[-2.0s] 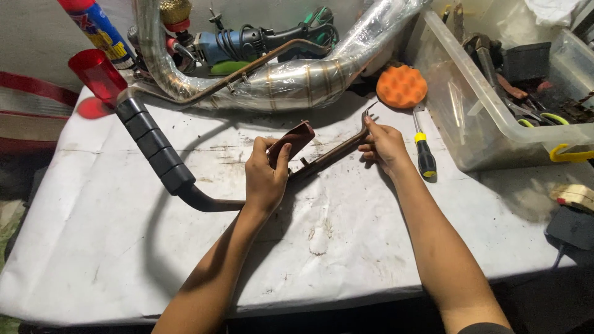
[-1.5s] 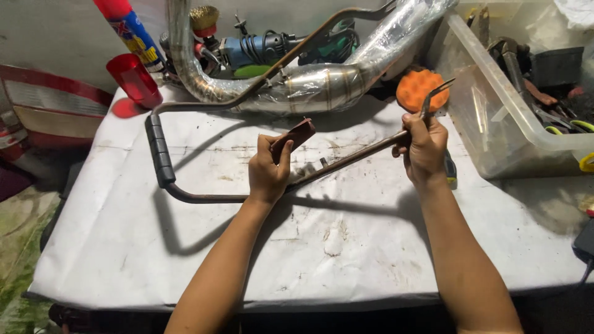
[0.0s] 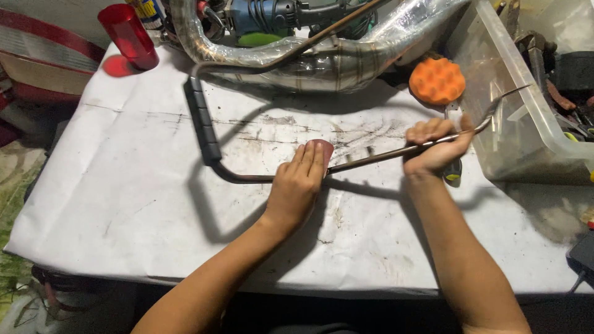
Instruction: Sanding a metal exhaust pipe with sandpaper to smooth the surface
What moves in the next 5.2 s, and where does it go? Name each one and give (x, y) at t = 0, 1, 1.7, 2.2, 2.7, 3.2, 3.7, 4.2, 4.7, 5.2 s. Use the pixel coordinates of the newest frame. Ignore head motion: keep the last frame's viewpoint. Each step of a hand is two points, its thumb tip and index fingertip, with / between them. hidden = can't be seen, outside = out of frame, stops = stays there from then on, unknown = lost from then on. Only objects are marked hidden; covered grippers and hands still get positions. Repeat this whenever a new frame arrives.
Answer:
U-shaped rusty metal bar with black grip: (202, 121) (80, 132) (201, 2) outside outside (234, 25) stops
reddish-brown folded sandpaper: (317, 154) (119, 131) (208, 42) (251, 28) (246, 10) (289, 132) (313, 150) (297, 137) (319, 162) (314, 162)
left hand: (317, 166)/(322, 146) (131, 153)/(127, 128) (190, 38)/(187, 23) (242, 20)/(242, 6) (242, 44)/(238, 16) (290, 160)/(302, 135) (300, 183)/(322, 153) (312, 171)/(309, 134) (316, 183)/(331, 157) (308, 187)/(325, 156)
right hand: (470, 118)/(436, 139) (348, 160)/(344, 157) (413, 163)/(403, 156) (454, 208)/(438, 226) (339, 168)/(337, 165) (344, 169)/(338, 164) (349, 152)/(338, 154) (358, 139)/(337, 152) stops

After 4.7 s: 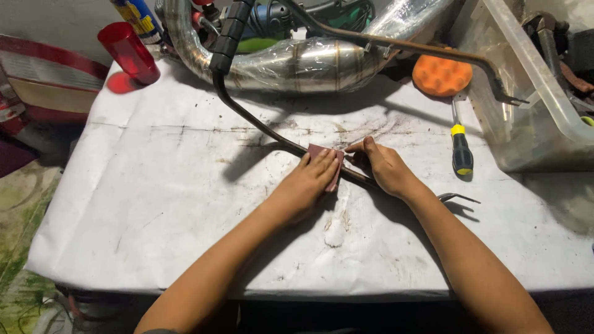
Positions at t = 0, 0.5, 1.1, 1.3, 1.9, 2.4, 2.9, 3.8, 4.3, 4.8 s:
U-shaped rusty metal bar with black grip: (231, 35) (229, 31) (233, 27) (232, 26) (231, 23) (233, 23) (234, 27) (232, 25) stops
reddish-brown folded sandpaper: (325, 161) (319, 161) (328, 165) (310, 154) (314, 154) (302, 140) (326, 162) (323, 160) (324, 166) (309, 149)
left hand: (323, 183)/(336, 155) (315, 187)/(330, 154) (322, 194)/(339, 160) (310, 186)/(325, 151) (315, 189)/(331, 151) (317, 169)/(321, 143) (324, 183)/(337, 168) (319, 188)/(340, 155) (317, 197)/(342, 164) (309, 182)/(327, 146)
right hand: (366, 134)/(344, 149) (364, 134)/(343, 149) (364, 133)/(345, 149) (364, 135)/(345, 150) (361, 136)/(343, 150) (361, 134)/(344, 150) (342, 174)/(343, 149) (486, 203)/(544, 229) (591, 155)/outside (344, 143)/(348, 140)

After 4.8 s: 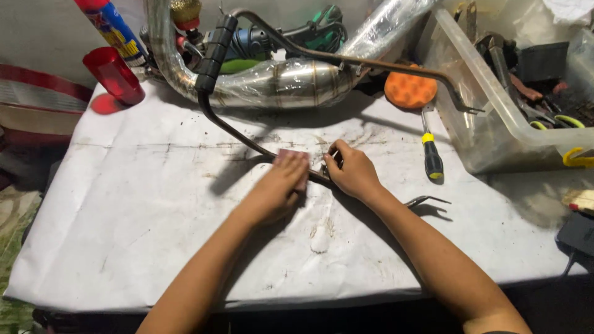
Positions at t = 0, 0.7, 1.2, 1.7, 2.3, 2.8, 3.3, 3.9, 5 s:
reddish-brown folded sandpaper: (293, 165) (311, 177) (286, 156) (322, 181) (326, 186) (290, 158) (308, 171) (299, 169) (298, 168)
left hand: (295, 197)/(309, 162) (316, 213)/(326, 176) (300, 184)/(301, 151) (327, 213)/(336, 177) (330, 222)/(340, 186) (303, 186)/(303, 153) (314, 200)/(326, 176) (310, 186)/(323, 180) (313, 183)/(325, 183)
right hand: (326, 159)/(329, 156) (333, 146)/(333, 157) (340, 142)/(333, 157) (337, 141)/(331, 157) (337, 139)/(331, 158) (341, 138)/(332, 159) (335, 141)/(331, 160) stops

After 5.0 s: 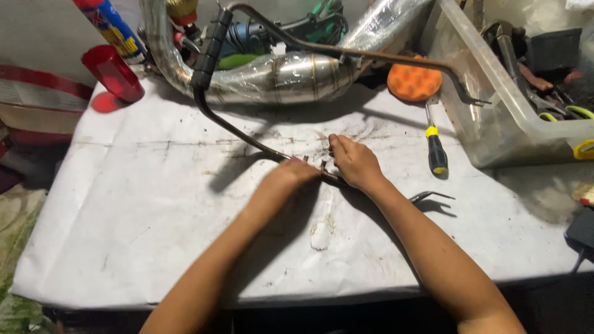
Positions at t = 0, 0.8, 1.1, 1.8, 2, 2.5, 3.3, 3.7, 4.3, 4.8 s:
reddish-brown folded sandpaper: (296, 163) (299, 162) (293, 159) (296, 162) (275, 151) (290, 159) (288, 158) (299, 165) stops
left hand: (311, 178)/(323, 178) (312, 181)/(326, 175) (295, 180)/(319, 166) (299, 180)/(312, 169) (280, 165)/(295, 161) (295, 175)/(310, 167) (292, 171)/(305, 165) (301, 178)/(316, 169) stops
right hand: (332, 138)/(331, 156) (330, 140)/(328, 154) (330, 140)/(331, 157) (330, 141)/(331, 160) (332, 139)/(331, 159) (323, 151)/(328, 155) (320, 157)/(323, 168) stops

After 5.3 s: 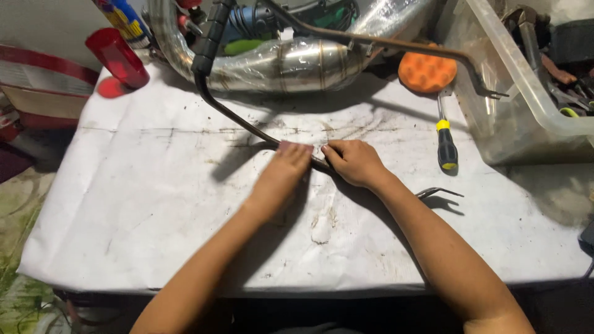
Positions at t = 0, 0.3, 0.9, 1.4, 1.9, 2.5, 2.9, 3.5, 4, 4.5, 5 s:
reddish-brown folded sandpaper: (295, 151) (287, 149) (284, 167) (291, 163) (281, 147) (270, 126) (283, 148) (282, 149) (283, 144) (282, 140) (288, 150)
left hand: (301, 171)/(316, 153) (305, 166)/(297, 146) (312, 167)/(300, 152) (320, 165)/(308, 151) (310, 157)/(300, 140) (290, 138)/(289, 118) (308, 165)/(302, 144) (293, 172)/(300, 144) (287, 165)/(297, 138) (288, 166)/(296, 138) (299, 178)/(305, 146)

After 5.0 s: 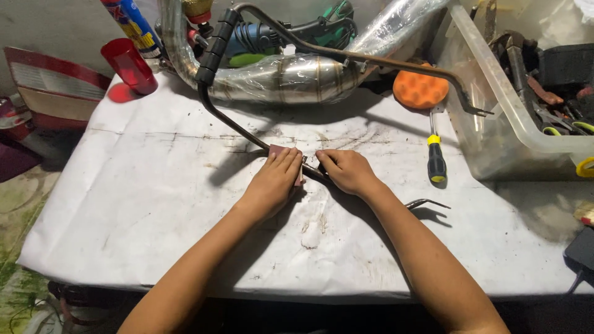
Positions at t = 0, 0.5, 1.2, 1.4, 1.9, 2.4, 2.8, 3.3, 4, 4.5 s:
reddish-brown folded sandpaper: (284, 159) (285, 157) (286, 158) (273, 143) (285, 152) (275, 142) (293, 158) (290, 155) (282, 147) (300, 157)
left hand: (293, 187)/(301, 155) (290, 184)/(301, 152) (295, 186)/(304, 155) (279, 172)/(290, 143) (293, 181)/(304, 152) (286, 172)/(293, 143) (314, 182)/(311, 153) (313, 173)/(306, 146) (294, 163)/(298, 144) (308, 175)/(316, 153)

